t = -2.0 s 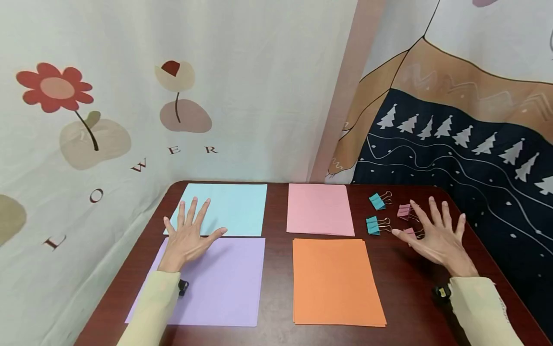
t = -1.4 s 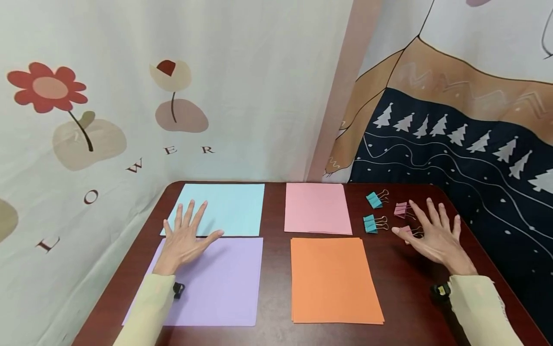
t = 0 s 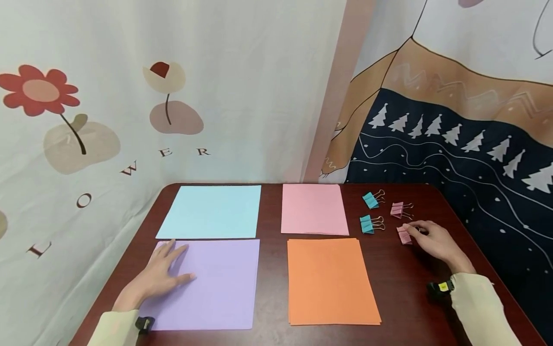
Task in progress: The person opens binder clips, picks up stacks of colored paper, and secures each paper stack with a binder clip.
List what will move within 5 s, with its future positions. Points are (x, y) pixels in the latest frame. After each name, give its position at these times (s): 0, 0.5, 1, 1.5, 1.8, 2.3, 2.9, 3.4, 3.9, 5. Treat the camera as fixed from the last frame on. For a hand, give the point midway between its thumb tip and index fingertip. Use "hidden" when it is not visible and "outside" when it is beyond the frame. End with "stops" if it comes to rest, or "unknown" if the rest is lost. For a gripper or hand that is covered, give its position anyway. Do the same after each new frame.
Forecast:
purple paper stack: (199, 283) (199, 283) (199, 283) (199, 283) (199, 283) (199, 283) (198, 283) (198, 283) (197, 283) (209, 267)
pink binder clip: (404, 235) (403, 235) (402, 235) (405, 234) (403, 233) (404, 232) (396, 231) (396, 225) (395, 219) (387, 211)
left hand: (182, 261) (181, 264) (175, 262) (164, 265) (165, 266) (161, 267) (154, 270) (151, 270) (147, 267) (167, 245)
right hand: (401, 225) (402, 231) (401, 230) (403, 231) (404, 231) (403, 229) (398, 224) (398, 221) (398, 217) (389, 211)

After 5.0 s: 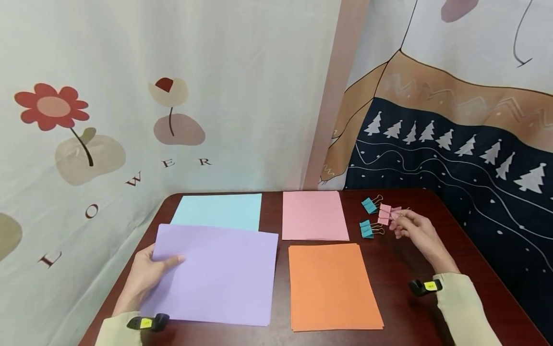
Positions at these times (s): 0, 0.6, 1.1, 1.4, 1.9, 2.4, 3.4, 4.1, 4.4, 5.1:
purple paper stack: (212, 274) (220, 258) (234, 244) (242, 237) (256, 228) (267, 227) (268, 226) (273, 228) (274, 228) (264, 233)
pink binder clip: (385, 214) (376, 212) (371, 212) (364, 211) (356, 212) (348, 212) (340, 215) (334, 218) (333, 219) (322, 224)
left hand: (171, 253) (177, 239) (192, 228) (200, 222) (213, 214) (222, 212) (224, 211) (228, 213) (229, 213) (216, 217)
right hand: (387, 215) (378, 213) (372, 211) (366, 211) (357, 211) (350, 211) (343, 213) (335, 216) (334, 217) (321, 222)

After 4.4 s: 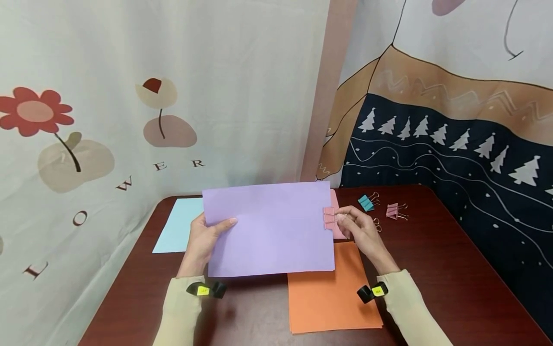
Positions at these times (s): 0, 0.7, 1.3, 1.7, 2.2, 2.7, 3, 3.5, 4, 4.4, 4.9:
purple paper stack: (270, 230) (260, 234) (243, 253) (231, 267) (216, 283) (211, 292) stops
pink binder clip: (329, 218) (318, 223) (298, 237) (286, 248) (272, 265) (267, 274) (266, 277) stops
left hand: (223, 216) (210, 220) (194, 241) (181, 252) (164, 264) (157, 273) (155, 276) (155, 280) (152, 268) (153, 249) (163, 231)
right hand: (330, 216) (317, 222) (297, 237) (285, 248) (271, 265) (264, 275) (264, 280) (265, 281) (267, 267) (280, 251) (308, 233)

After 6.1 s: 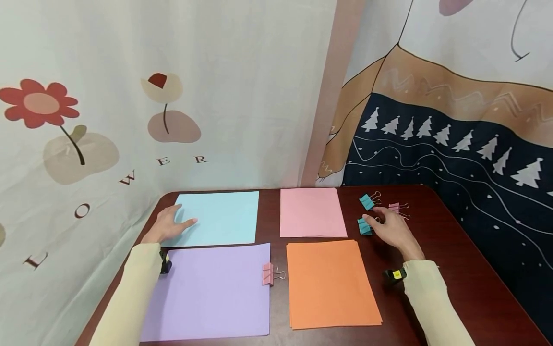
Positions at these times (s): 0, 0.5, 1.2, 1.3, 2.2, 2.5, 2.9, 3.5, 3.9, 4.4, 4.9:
light blue paper stack: (212, 218) (212, 218) (212, 218) (212, 218) (212, 217) (211, 217) (212, 217) (214, 212) (215, 210) (218, 203) (229, 199)
teal binder clip: (365, 226) (364, 226) (364, 225) (364, 224) (361, 219) (360, 218) (364, 216) (362, 216) (361, 211) (359, 210) (356, 207)
left hand: (179, 212) (179, 214) (181, 216) (181, 216) (170, 219) (170, 219) (167, 221) (168, 211) (168, 208) (173, 205) (186, 204)
right hand: (363, 212) (364, 217) (366, 224) (364, 223) (363, 212) (362, 215) (365, 213) (363, 213) (360, 209) (359, 209) (356, 206)

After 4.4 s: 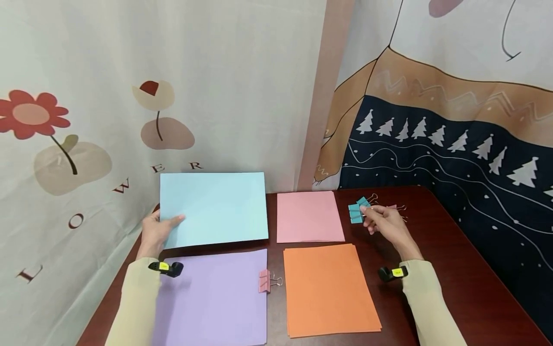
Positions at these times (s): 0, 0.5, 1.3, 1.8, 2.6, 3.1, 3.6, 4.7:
light blue paper stack: (213, 210) (224, 206) (240, 207) (249, 210) (263, 212) (269, 213) (274, 215) (269, 218)
teal binder clip: (355, 213) (352, 211) (344, 208) (341, 208) (339, 206) (339, 206) (335, 208) (325, 216)
left hand: (168, 213) (181, 211) (197, 213) (204, 215) (216, 215) (222, 216) (226, 218) (215, 214)
right hand: (356, 212) (353, 209) (345, 206) (342, 206) (342, 204) (345, 205) (339, 204) (329, 213)

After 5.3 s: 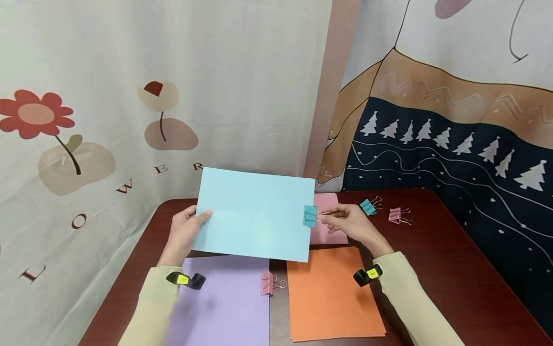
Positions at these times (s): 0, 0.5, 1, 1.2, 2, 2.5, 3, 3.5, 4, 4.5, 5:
light blue paper stack: (254, 213) (240, 208) (230, 210) (226, 212) (215, 220) (211, 224) stops
teal binder clip: (310, 216) (293, 205) (280, 204) (275, 205) (262, 212) (258, 216) stops
left hand: (201, 208) (188, 204) (179, 208) (177, 212) (161, 219) (160, 223) (160, 232) (161, 228) (170, 210) (194, 208) (220, 214)
right hand: (314, 216) (297, 203) (284, 202) (279, 203) (263, 211) (260, 214) (257, 215) (258, 206) (270, 197) (298, 194) (322, 193)

